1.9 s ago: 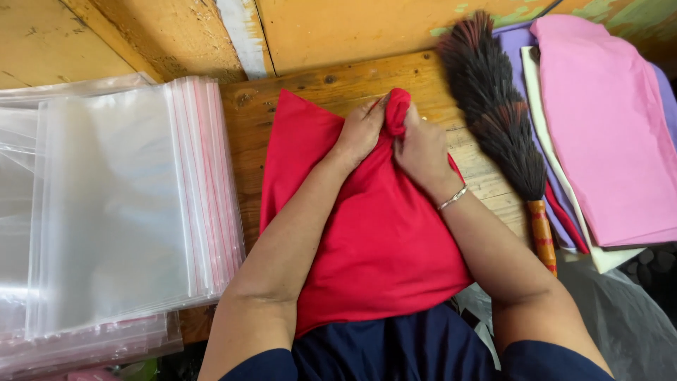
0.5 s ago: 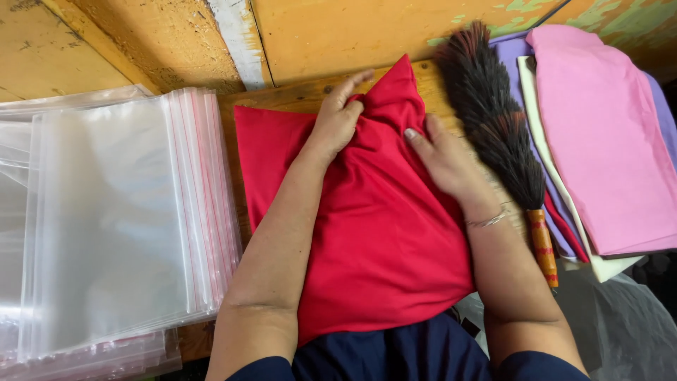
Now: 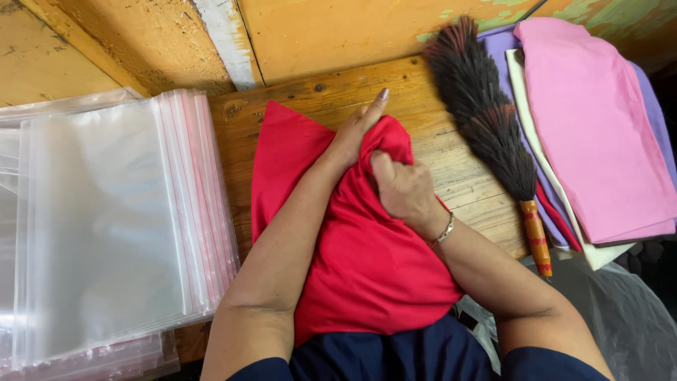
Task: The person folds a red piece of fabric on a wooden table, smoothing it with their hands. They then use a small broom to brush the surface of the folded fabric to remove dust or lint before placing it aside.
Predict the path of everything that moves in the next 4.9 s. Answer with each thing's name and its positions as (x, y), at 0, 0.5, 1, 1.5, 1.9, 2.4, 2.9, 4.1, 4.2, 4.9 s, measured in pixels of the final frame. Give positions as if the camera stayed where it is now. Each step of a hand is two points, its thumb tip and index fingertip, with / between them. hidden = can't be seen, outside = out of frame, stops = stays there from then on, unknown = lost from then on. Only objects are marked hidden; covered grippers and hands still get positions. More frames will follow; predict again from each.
red fabric cushion: (354, 224) (358, 203) (374, 172) (372, 201) (389, 215) (370, 226) (371, 220) (377, 198) (379, 203) (373, 187)
left hand: (387, 96)/(391, 123) (366, 110)/(317, 83) (307, 83)/(300, 119) (358, 167)/(328, 123) (372, 191)/(344, 171) (367, 181)/(348, 134) (371, 171)/(368, 127) (373, 155)/(338, 104) (395, 195)/(363, 147) (341, 181)/(300, 135)
right hand: (377, 169)/(374, 162) (437, 232)/(450, 172) (511, 115)/(506, 106) (401, 150)/(431, 126) (407, 133)/(406, 114) (348, 158)/(356, 140) (353, 127)/(365, 107) (458, 142)/(482, 146) (438, 179)/(463, 142) (476, 149)/(497, 166)

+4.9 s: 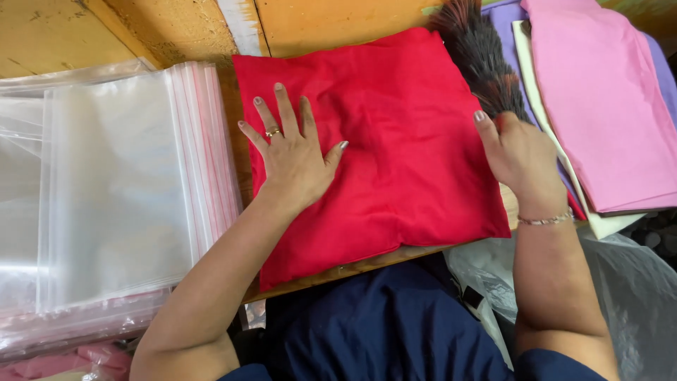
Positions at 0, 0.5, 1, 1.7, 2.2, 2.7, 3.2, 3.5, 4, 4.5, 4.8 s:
red fabric cushion: (372, 153) (344, 158) (346, 130) (350, 131) (370, 138) (370, 131) (373, 132) (375, 144) (371, 154) (397, 155) (407, 159)
feather duster with orange handle: (497, 90) (497, 90) (497, 90) (502, 95) (377, 188) (371, 178) (361, 172) (513, 86) (372, 153) (401, 141) (517, 105)
left hand: (341, 147)/(302, 102) (354, 194)/(350, 145) (378, 200)/(362, 161) (415, 169)/(401, 123) (412, 195)/(405, 144) (407, 190)/(402, 144) (403, 194)/(383, 142) (411, 184)/(387, 154) (352, 141)/(307, 103) (366, 153)/(353, 115) (368, 176)/(334, 186)
right hand: (475, 117)/(498, 136) (378, 179)/(377, 157) (386, 188)/(409, 160) (530, 151)/(539, 149) (445, 201)/(455, 202) (439, 181)/(432, 185) (430, 187)/(424, 186) (542, 134)/(552, 138) (456, 201)/(409, 163) (473, 188)/(438, 153) (548, 155)/(539, 123)

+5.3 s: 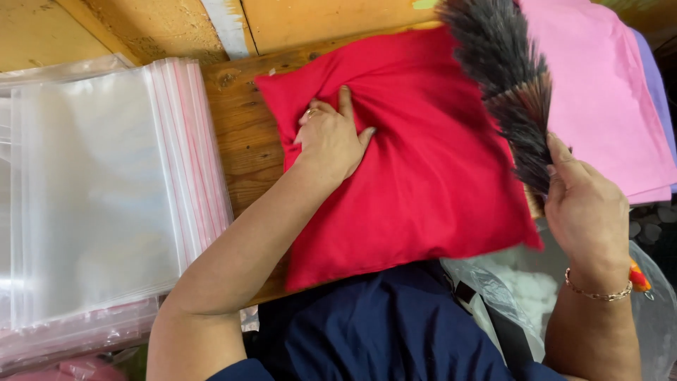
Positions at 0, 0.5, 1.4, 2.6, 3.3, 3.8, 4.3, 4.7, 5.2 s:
red fabric cushion: (402, 157) (393, 157) (359, 158) (367, 163) (355, 155) (412, 179) (405, 176) (369, 190) (378, 187)
feather duster with orange handle: (520, 111) (439, 138) (499, 123) (461, 120) (404, 141) (439, 122) (431, 150) (506, 102) (484, 102)
left hand: (376, 127)/(343, 87) (369, 155)/(342, 111) (340, 140)/(290, 149) (369, 164)/(335, 121) (353, 163)/(339, 120) (388, 148)/(375, 115) (380, 157)/(355, 108) (364, 167)/(327, 102) (385, 167)/(338, 130)
right hand: (561, 171)/(553, 136) (496, 195)/(474, 151) (501, 176)/(514, 149) (494, 171)/(487, 139) (476, 205)/(451, 158) (502, 185)/(483, 138) (491, 198)/(474, 163) (539, 169)/(532, 138) (521, 150)/(515, 121)

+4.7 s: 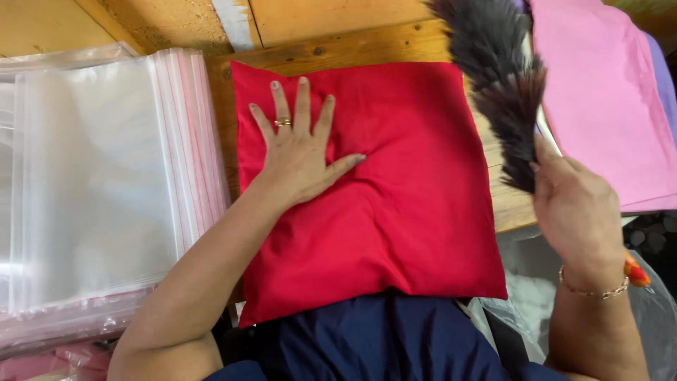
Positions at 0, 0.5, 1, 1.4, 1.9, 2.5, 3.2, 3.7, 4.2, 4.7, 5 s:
red fabric cushion: (368, 188) (378, 185) (379, 177) (373, 180) (368, 165) (352, 145) (360, 164) (347, 157) (351, 161) (351, 148) (353, 147)
feather duster with orange handle: (510, 104) (481, 99) (498, 141) stops
left hand: (364, 165)/(329, 98) (386, 165)/(340, 127) (357, 130)/(328, 100) (357, 150)/(347, 116) (322, 121)/(275, 81) (294, 101)/(288, 85) (353, 126)/(347, 116) (329, 65)/(293, 43) (343, 97)/(348, 74) (309, 45)/(292, 28) (347, 135)/(308, 96)
right hand: (541, 173)/(535, 140) (523, 153)/(518, 123) (458, 128)/(464, 91) (389, 142)/(389, 114) (427, 113)/(434, 87) (403, 135)/(409, 122) (392, 138)/(407, 136) (391, 132)/(412, 130) (390, 135)/(412, 130) (412, 119)/(438, 127) (394, 158)/(419, 107)

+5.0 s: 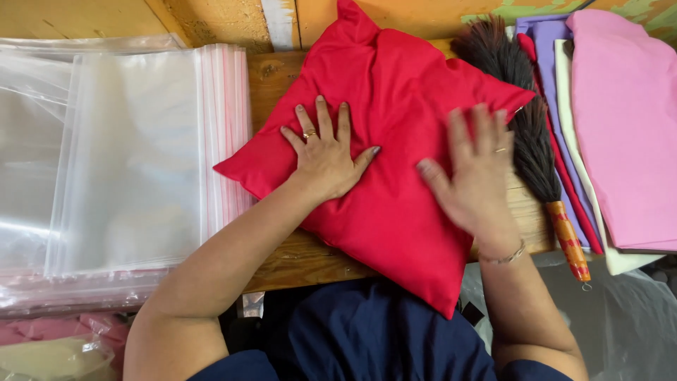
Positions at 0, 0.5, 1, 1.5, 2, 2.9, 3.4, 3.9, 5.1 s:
red fabric cushion: (381, 153) (398, 148) (402, 155) (399, 152) (402, 150) (408, 157) (393, 162) (399, 150) (387, 134)
left hand: (377, 141)/(341, 100) (404, 194)/(380, 140) (322, 159)/(322, 113) (371, 202)/(356, 154) (378, 193)/(356, 147) (366, 200)/(352, 150) (408, 212)/(404, 174) (403, 213)/(405, 182) (384, 159)/(364, 116)
right hand: (421, 168)/(452, 120) (457, 164)/(490, 122) (438, 215)/(457, 222) (437, 169)/(442, 143) (433, 202)/(448, 177) (465, 191)/(471, 175) (434, 202)/(443, 176) (421, 217)/(425, 196) (459, 178)/(500, 133)

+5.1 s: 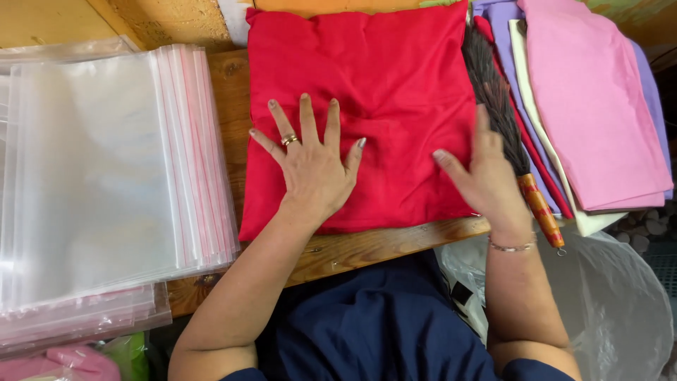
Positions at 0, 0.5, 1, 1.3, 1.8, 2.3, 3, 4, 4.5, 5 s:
red fabric cushion: (362, 122) (372, 132) (365, 136) (375, 146) (387, 164) (380, 156) (384, 153) (374, 146) (356, 144) (356, 144)
feather duster with orange handle: (501, 114) (501, 114) (501, 114) (501, 114) (498, 114) (495, 114) (377, 156) (489, 100) (488, 95) (488, 95)
left hand: (361, 148)/(336, 106) (341, 144)/(319, 139) (351, 149)/(309, 103) (319, 136)/(312, 137) (348, 156)/(336, 109) (359, 187)/(342, 115) (346, 138)/(290, 92) (354, 192)/(339, 122) (362, 184)/(339, 116) (338, 184)/(311, 121)
right hand: (436, 159)/(470, 112) (466, 140)/(485, 115) (427, 113)/(455, 81) (459, 115)/(466, 104) (397, 136)/(400, 104) (501, 135)/(510, 131) (438, 184)/(429, 152) (514, 127)/(505, 104) (492, 121)/(521, 85) (447, 140)/(468, 115)

